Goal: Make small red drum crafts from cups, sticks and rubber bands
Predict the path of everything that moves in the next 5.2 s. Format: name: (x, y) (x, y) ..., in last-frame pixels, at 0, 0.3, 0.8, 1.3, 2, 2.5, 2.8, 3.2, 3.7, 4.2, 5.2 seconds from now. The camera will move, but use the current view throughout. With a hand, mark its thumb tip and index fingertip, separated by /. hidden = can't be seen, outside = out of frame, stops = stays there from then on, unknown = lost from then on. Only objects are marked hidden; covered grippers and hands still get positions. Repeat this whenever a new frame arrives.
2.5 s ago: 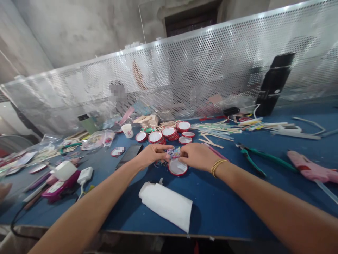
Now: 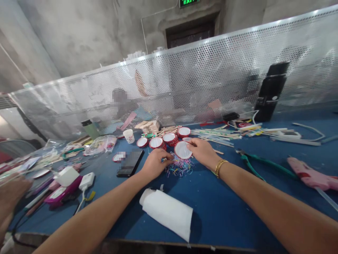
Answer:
small red drum with white top: (183, 150) (182, 151) (182, 153) (183, 153) (182, 155) (182, 157) (182, 159) (182, 161) (181, 165) (181, 172) (183, 172)
left hand: (173, 161)/(173, 160) (175, 162)/(175, 161) (165, 152)/(165, 153) (175, 169)/(177, 168) (165, 160)/(168, 154) (165, 155)/(166, 151) (164, 155)/(168, 156) (167, 166)/(166, 165) (165, 159)/(165, 159) (166, 159)/(166, 159) (166, 164)/(167, 162)
right hand: (188, 145)/(189, 150) (187, 146)/(188, 151) (187, 148)/(188, 152) (187, 148)/(188, 152) (186, 149)/(186, 153) (186, 151)/(189, 156) (185, 153)/(188, 157) (185, 154)/(188, 159) (183, 158)/(185, 162) (182, 164)/(183, 167) (183, 165)/(184, 168)

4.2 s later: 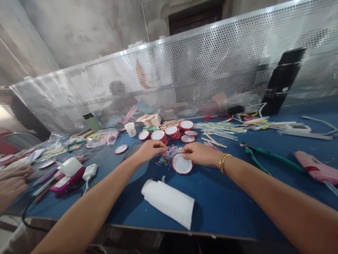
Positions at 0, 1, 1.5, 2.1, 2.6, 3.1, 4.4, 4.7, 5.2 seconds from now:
small red drum with white top: (182, 164) (184, 165) (183, 165) (185, 173) (183, 176) stops
left hand: (167, 151)/(167, 151) (167, 157)/(168, 154) (165, 154)/(166, 154) (167, 151)/(165, 151) (168, 150)/(166, 150) (174, 155)/(171, 154) (170, 152)/(171, 152) (170, 152)/(172, 152) (176, 156)/(174, 155)
right hand: (183, 156)/(185, 159) (184, 157)/(186, 160) (184, 158)/(185, 160) (185, 167)/(187, 168) (184, 167)/(186, 168) (179, 153)/(178, 151) (180, 156)/(179, 157) (177, 160)/(176, 162) (177, 153)/(178, 156)

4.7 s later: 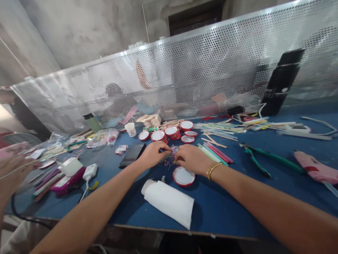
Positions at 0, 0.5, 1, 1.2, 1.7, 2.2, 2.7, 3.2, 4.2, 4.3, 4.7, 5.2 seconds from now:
left hand: (170, 152)/(171, 152) (176, 156)/(173, 155) (175, 155)/(172, 154) (175, 155)/(172, 153) (175, 156)/(173, 155) (175, 155)/(172, 155) (174, 155)/(172, 155) (175, 153)/(173, 148) (171, 152)/(168, 151) (171, 152)/(168, 151) (172, 154)/(169, 153) (176, 155)/(173, 151)
right hand: (177, 160)/(176, 162) (177, 153)/(177, 156) (176, 152)/(177, 155) (176, 153)/(177, 156) (176, 152)/(177, 156) (175, 152)/(176, 156) (178, 151)/(180, 153) (176, 149)/(179, 151) (178, 148)/(182, 149) (179, 148)/(181, 147) (176, 151)/(178, 154) (177, 152)/(178, 155)

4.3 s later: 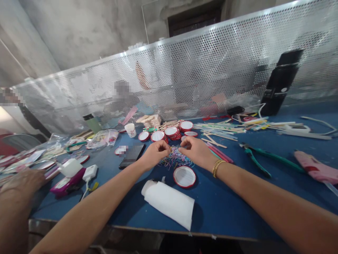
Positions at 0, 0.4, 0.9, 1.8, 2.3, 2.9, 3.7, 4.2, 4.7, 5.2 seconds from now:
small red drum with white top: (184, 177) (184, 177) (184, 177) (184, 177) (184, 178) (179, 159) (177, 150) (176, 151) (175, 150) (178, 146)
small orange rubber band: (172, 150) (174, 151) (174, 151) (170, 148) (166, 142) (166, 144) hidden hidden hidden hidden
left hand: (171, 152)/(168, 152) (172, 154)/(169, 153) (176, 155)/(173, 151) (169, 146)/(173, 146) (171, 148)/(173, 138) (171, 150)/(173, 142) (176, 155)/(172, 147) (176, 155)/(172, 147) (176, 154)/(172, 147) (176, 147)/(173, 155)
right hand: (179, 148)/(181, 148) (176, 151)/(178, 155) (177, 153)/(178, 156) (182, 147)/(184, 150) (181, 169)/(179, 162) (181, 171)/(178, 154) (173, 155)/(180, 145) (174, 156)/(180, 146) (173, 156)/(177, 142) (173, 152)/(179, 138)

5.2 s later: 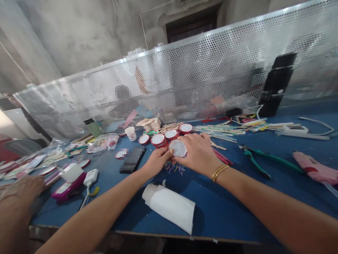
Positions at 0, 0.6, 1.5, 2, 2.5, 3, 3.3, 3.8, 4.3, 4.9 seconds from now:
small red drum with white top: (178, 149) (181, 144) (179, 146) (176, 148) (172, 157) (176, 151) (176, 149) (176, 152) stops
left hand: (176, 150)/(173, 158) (175, 154)/(176, 159) (174, 153)/(175, 152) (175, 156)/(174, 150) (168, 143)/(167, 149) (170, 146)/(171, 144) (173, 155)/(175, 140) (173, 162)/(174, 143) (169, 157)/(174, 144) (172, 162)/(175, 145)
right hand: (173, 155)/(179, 141) (176, 149)/(183, 137) (174, 155)/(180, 138) (173, 157)/(176, 140) (172, 171)/(169, 149) (172, 160)/(175, 140) (174, 159)/(175, 140) (176, 159)/(176, 146) stops

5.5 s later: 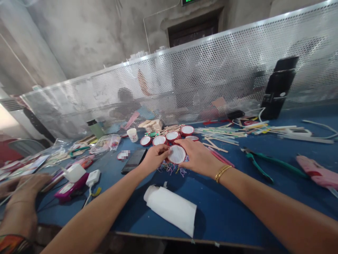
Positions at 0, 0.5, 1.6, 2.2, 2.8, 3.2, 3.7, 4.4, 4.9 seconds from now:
small red drum with white top: (176, 155) (178, 157) (177, 157) (175, 163) (177, 157) (178, 156) (178, 156) (178, 160) (178, 161)
left hand: (173, 151)/(172, 152) (173, 155)/(174, 154) (174, 151)/(175, 147) (176, 152)/(171, 153) (179, 160)/(179, 146) (179, 168)/(180, 146) (179, 168)/(180, 146) (173, 151)/(173, 152) (174, 151)/(171, 154)
right hand: (178, 162)/(175, 144) (180, 148)/(179, 152) (180, 149)/(177, 152) (178, 156)/(178, 160) (180, 152)/(180, 155) (181, 150)/(181, 153) (181, 150)/(181, 153) (181, 153)/(180, 154) (180, 153)/(180, 155)

